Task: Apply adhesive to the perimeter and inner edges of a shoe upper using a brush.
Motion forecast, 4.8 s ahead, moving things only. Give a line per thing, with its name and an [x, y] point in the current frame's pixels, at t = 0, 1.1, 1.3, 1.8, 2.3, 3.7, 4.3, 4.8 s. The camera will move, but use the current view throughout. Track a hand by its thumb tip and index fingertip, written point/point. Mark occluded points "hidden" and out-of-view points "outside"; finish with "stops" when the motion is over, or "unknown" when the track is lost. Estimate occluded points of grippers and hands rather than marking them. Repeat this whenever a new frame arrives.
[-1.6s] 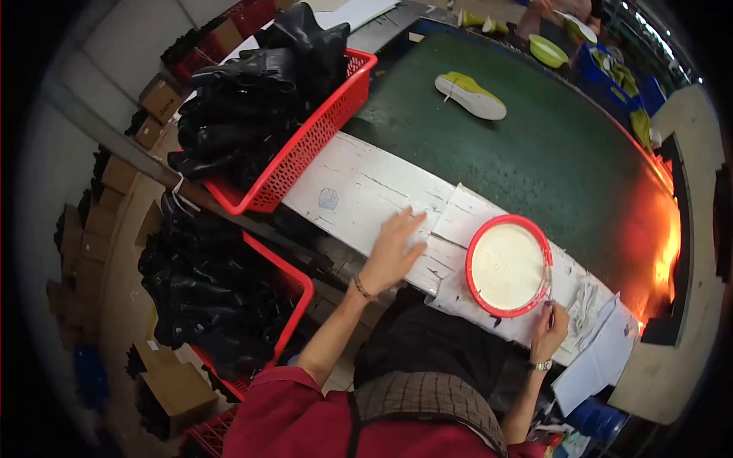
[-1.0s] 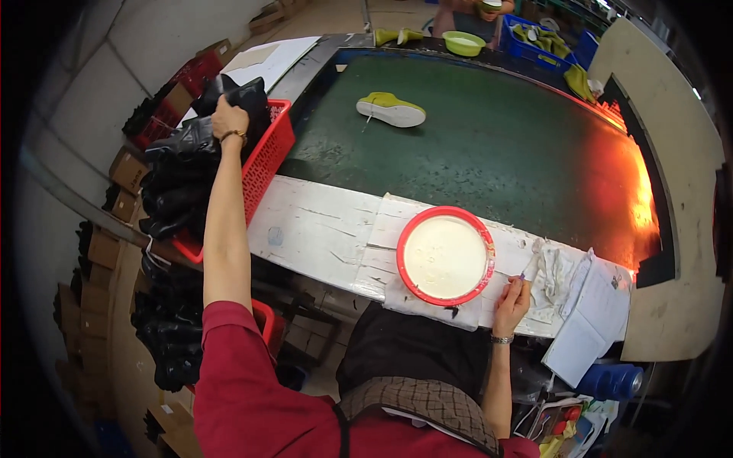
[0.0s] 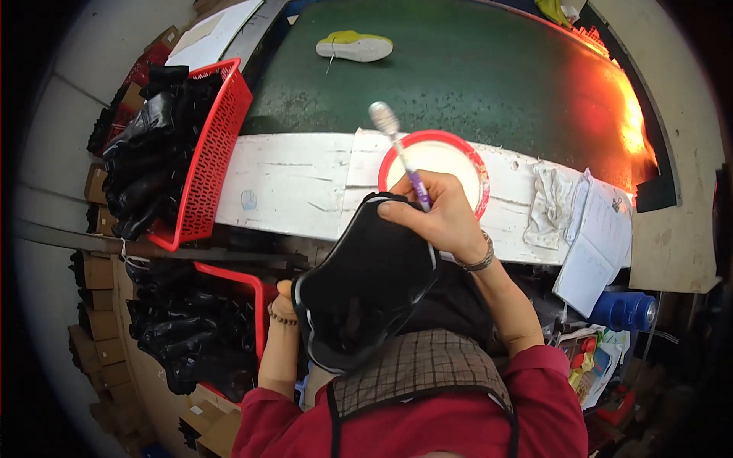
white and purple toothbrush: [401, 155] [481, 200] [475, 197] [450, 212] [442, 216] [476, 189] [477, 166] [478, 167]
black leather boot upper: [364, 284] [375, 271] [379, 279] [378, 272] [358, 221] [341, 170] [394, 197] [396, 193]
left hand: [298, 264]/[335, 240] [379, 250]/[376, 237] [391, 260]/[390, 243] [386, 249]/[386, 232] [353, 191]/[350, 179] [314, 232]/[306, 182] [370, 240]/[343, 198] [376, 236]/[340, 185]
right hand: [383, 210]/[399, 207] [490, 208]/[496, 200] [486, 205]/[488, 196] [467, 220]/[470, 205] [457, 219]/[460, 206] [485, 203]/[488, 191] [482, 174]/[484, 165] [484, 176]/[486, 167]

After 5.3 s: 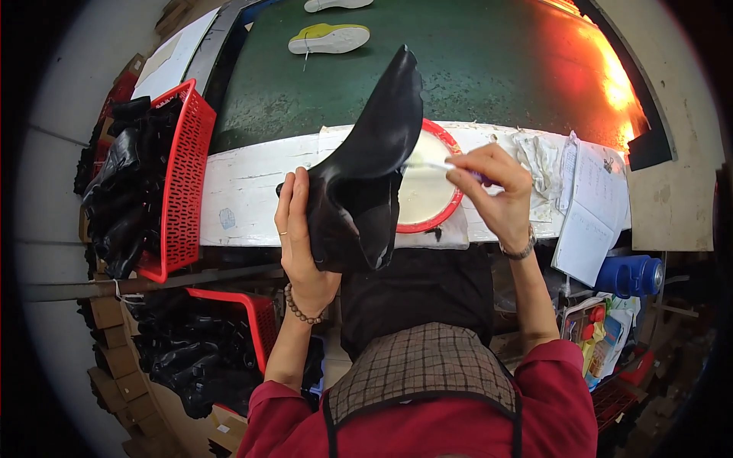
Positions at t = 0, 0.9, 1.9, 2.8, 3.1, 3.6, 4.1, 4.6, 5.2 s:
white and purple toothbrush: [441, 167] [424, 204] [468, 172] [433, 170] [450, 189] [401, 172] [450, 181] [475, 172] [439, 171]
black leather boot upper: [361, 177] [344, 147] [273, 154] [344, 223] [329, 226] [383, 253] [353, 244] [364, 234] [398, 250]
left hand: [341, 222]/[298, 179] [322, 195]/[273, 161] [266, 225]/[262, 200] [284, 263]/[291, 220] [276, 266]/[269, 215] [319, 280]/[333, 223] [288, 266]/[279, 211] [300, 272]/[308, 222] [318, 274]/[341, 232]
right hand: [451, 174]/[454, 160] [443, 208]/[443, 190] [480, 179]/[483, 174] [449, 175]/[443, 159] [462, 194]/[459, 179] [424, 173]/[418, 159] [456, 186]/[453, 172] [485, 173]/[487, 167] [455, 176]/[451, 160]

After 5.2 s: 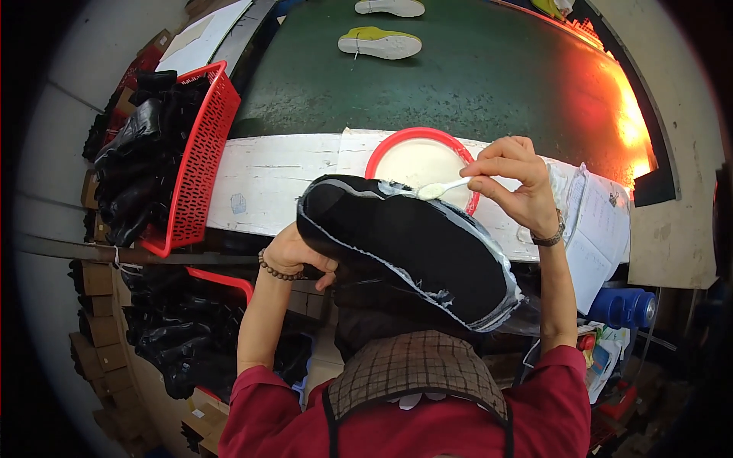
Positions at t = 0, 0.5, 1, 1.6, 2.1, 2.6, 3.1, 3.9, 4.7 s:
white and purple toothbrush: [456, 183] [410, 174] [445, 187] [441, 183] [438, 184] [444, 181] [505, 170] [496, 203] [502, 196]
black leather boot upper: [407, 254] [438, 267] [428, 266] [415, 266] [408, 270] [402, 262] [332, 186] [326, 40] [321, 35]
left hand: [326, 268]/[354, 230] [363, 277]/[398, 238] [353, 273]/[382, 239] [337, 268]/[351, 209] [340, 257]/[347, 205] [326, 258]/[321, 190] [299, 233]/[305, 207] [322, 54]/[319, 53] [118, 153]/[109, 139]
right hand: [470, 190]/[469, 175] [435, 173]/[429, 156] [456, 191]/[453, 176] [461, 181]/[459, 168] [454, 184]/[449, 172] [460, 183]/[455, 167] [508, 176]/[504, 169] [511, 199]/[502, 199] [525, 190]/[515, 174]

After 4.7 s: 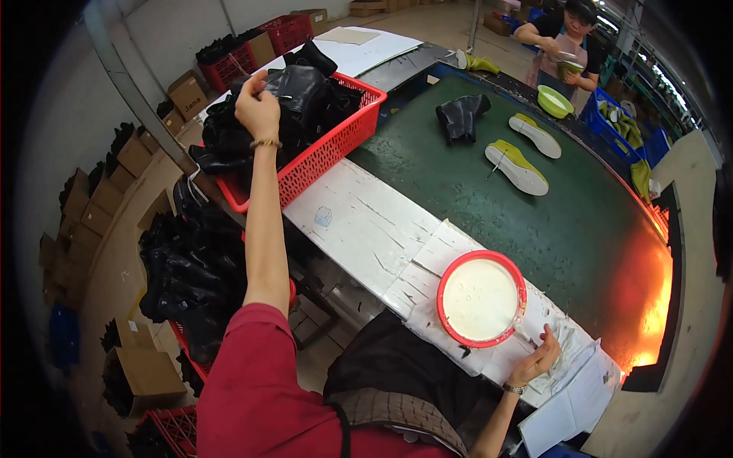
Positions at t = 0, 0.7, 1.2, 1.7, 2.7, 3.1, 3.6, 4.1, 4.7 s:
white and purple toothbrush: [531, 340] [531, 340] [531, 340] [531, 340] [529, 345] [537, 330] [515, 331] [499, 313] [500, 307]
black leather boot upper: [292, 92] [383, 255] [390, 252] [398, 255] [389, 225] [389, 223] [401, 255] [421, 327] [431, 300]
left hand: [264, 91]/[265, 73] [377, 277]/[380, 241] [381, 245]/[387, 239] [394, 238]/[397, 228] [331, 209]/[342, 197] [425, 238]/[419, 176] [417, 255]/[414, 243] [438, 331]/[459, 309] [443, 289]/[449, 273]
right hand: [548, 343]/[547, 327] [370, 289]/[391, 252] [407, 254]/[405, 247] [420, 247]/[417, 241] [532, 357]/[541, 335] [537, 344]/[543, 335] [521, 343]/[527, 338] [511, 322]/[517, 312] [509, 318]/[514, 309]

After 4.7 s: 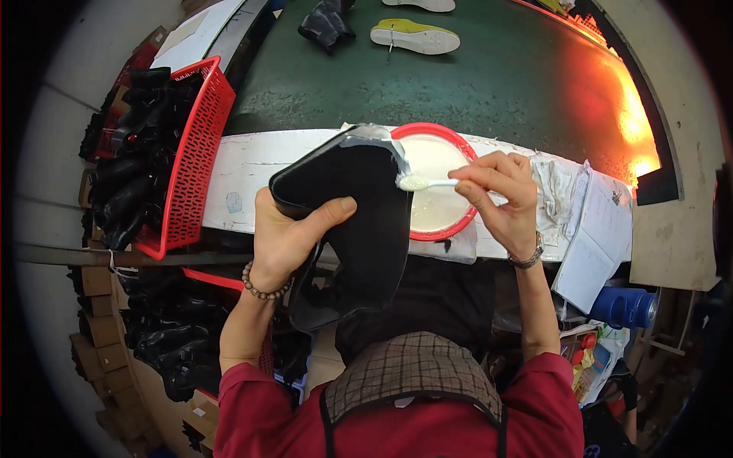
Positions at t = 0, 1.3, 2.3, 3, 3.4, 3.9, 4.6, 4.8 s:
white and purple toothbrush: [441, 182] [439, 152] [472, 176] [461, 190] [483, 194] [469, 180] [469, 175] [481, 191]
black leather boot upper: [353, 223] [307, 184] [340, 163] [379, 165] [376, 147] [398, 141] [371, 112] [313, 141]
left hand: [353, 205]/[350, 182] [316, 229]/[280, 160] [329, 227]/[301, 174] [357, 228]/[321, 172] [367, 213]/[331, 157] [377, 202]/[359, 143] [343, 164]/[328, 115] [284, 196]/[290, 168]
right hand: [460, 189]/[458, 176] [459, 158]/[464, 150] [490, 192]/[492, 184] [477, 196]/[481, 183] [493, 198]/[499, 196] [488, 190]/[493, 177] [488, 191]/[489, 186] [494, 194]/[500, 191]

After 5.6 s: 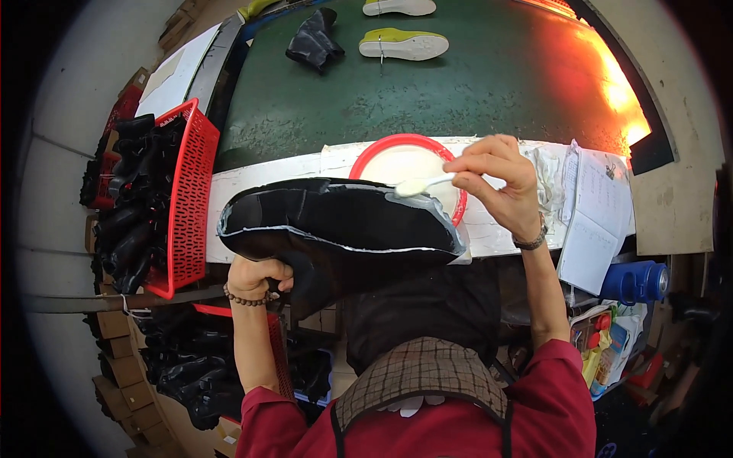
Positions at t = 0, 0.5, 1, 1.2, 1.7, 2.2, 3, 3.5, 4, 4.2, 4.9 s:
white and purple toothbrush: [435, 181] [421, 183] [436, 185] [444, 185] [446, 182] [392, 195] [509, 144] [514, 146] [506, 146] [511, 146] [468, 191]
black leather boot upper: [338, 235] [361, 244] [354, 242] [358, 245] [372, 245] [416, 270] [301, 123] [342, 105] stops
black leather boot upper: hidden hidden hidden hidden hidden hidden hidden [130, 180] [129, 165] [163, 148] [281, 196]
left hand: [278, 275]/[292, 248] [302, 280]/[318, 244] [299, 283]/[314, 236] [302, 283]/[317, 238] [312, 284]/[330, 241] [356, 299]/[387, 252] [289, 160]/[289, 141] [286, 118]/[272, 84] [128, 167]/[125, 152] [176, 199]/[159, 174] [304, 165]/[247, 148]
right hand: [452, 182]/[453, 171] [446, 182]/[444, 169] [456, 185]/[456, 172] [460, 188]/[459, 175] [463, 184]/[464, 173] [421, 188]/[417, 172] [506, 160]/[498, 165] [512, 161]/[504, 162] [506, 160]/[499, 163] [509, 161]/[502, 162] [480, 197]/[486, 191]

